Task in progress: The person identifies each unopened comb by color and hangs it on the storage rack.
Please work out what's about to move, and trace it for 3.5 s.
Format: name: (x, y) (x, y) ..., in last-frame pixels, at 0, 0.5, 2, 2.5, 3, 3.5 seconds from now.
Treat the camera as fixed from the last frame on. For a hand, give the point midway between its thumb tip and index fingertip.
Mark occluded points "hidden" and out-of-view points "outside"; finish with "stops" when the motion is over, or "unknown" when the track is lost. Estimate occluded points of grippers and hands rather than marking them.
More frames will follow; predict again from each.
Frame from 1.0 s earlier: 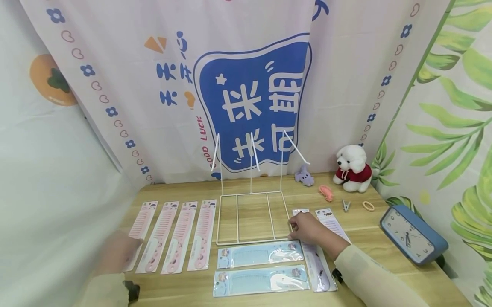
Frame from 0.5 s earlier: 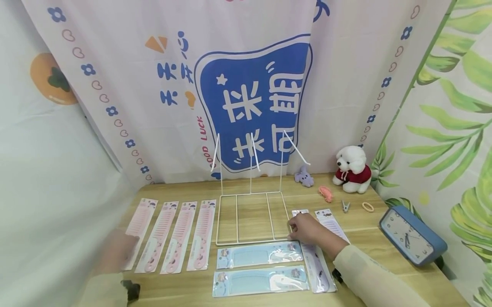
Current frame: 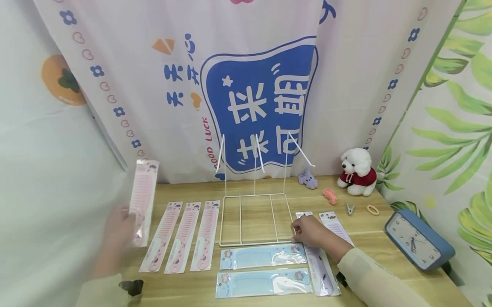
packaged pink comb: (141, 203) (189, 201) (211, 180) (220, 172) (224, 166) (227, 167)
left hand: (130, 206) (170, 207) (196, 185) (207, 180) (212, 175) (209, 183)

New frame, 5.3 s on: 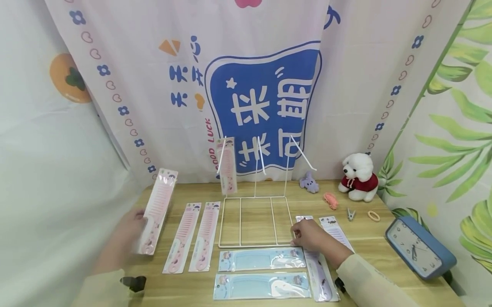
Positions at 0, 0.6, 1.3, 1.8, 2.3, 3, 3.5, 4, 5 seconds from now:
packaged pink comb: hidden (195, 205) (196, 204) (208, 189) (219, 180) (226, 169) stops
packaged pink comb: (183, 237) (183, 237) (183, 237) (183, 237) (183, 237) (183, 237) (183, 237) (188, 234) (173, 233)

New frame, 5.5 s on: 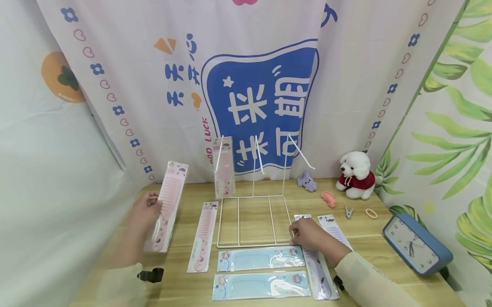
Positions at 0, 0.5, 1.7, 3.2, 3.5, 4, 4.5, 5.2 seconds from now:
packaged pink comb: (168, 206) (192, 204) (219, 188) (226, 174) stops
packaged pink comb: (204, 236) (204, 236) (204, 236) (204, 236) (204, 237) (190, 236) (178, 233) (183, 207)
left hand: (156, 198) (178, 199) (205, 187) (204, 192) (199, 220) (177, 234) (166, 225) (170, 210)

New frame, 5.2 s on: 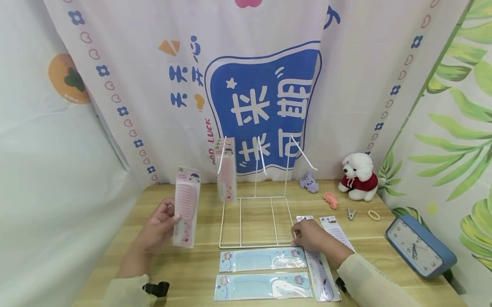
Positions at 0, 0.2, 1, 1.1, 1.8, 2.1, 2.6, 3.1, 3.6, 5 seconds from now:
packaged pink comb: (186, 207) (196, 209) (206, 207) (207, 208) (214, 193) (218, 187) (224, 181) stops
left hand: (173, 210) (180, 213) (191, 210) (191, 210) (200, 193) (205, 190) (211, 189) (210, 191) (217, 228) (218, 234)
right hand: (288, 240) (288, 240) (289, 241) (289, 241) (289, 241) (289, 241) (289, 241) (288, 240) (289, 241) (289, 230)

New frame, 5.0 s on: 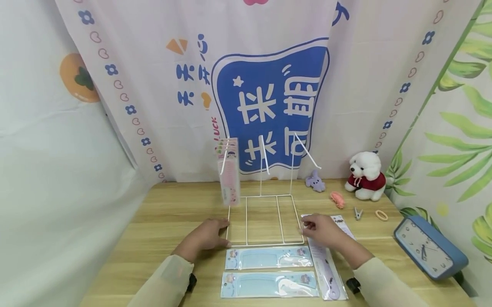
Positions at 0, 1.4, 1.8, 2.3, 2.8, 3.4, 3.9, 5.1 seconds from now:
packaged purple comb: (345, 229) (352, 244) (340, 212) (303, 209) (273, 210) (271, 210) (269, 206) (263, 170)
right hand: (295, 229) (345, 224) (338, 207) (301, 208) (273, 206) (272, 206) (269, 198) (264, 169)

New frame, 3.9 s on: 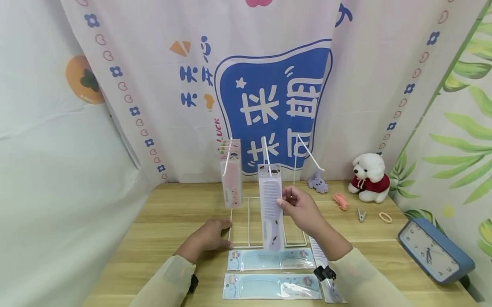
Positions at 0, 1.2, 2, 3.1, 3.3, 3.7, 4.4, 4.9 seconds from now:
packaged purple comb: (271, 207) (265, 171) stops
packaged purple comb: (320, 257) (320, 257) (320, 257) (333, 258) (338, 257) stops
right hand: (272, 199) (266, 170) (272, 173) (324, 237) (329, 235) (325, 235) stops

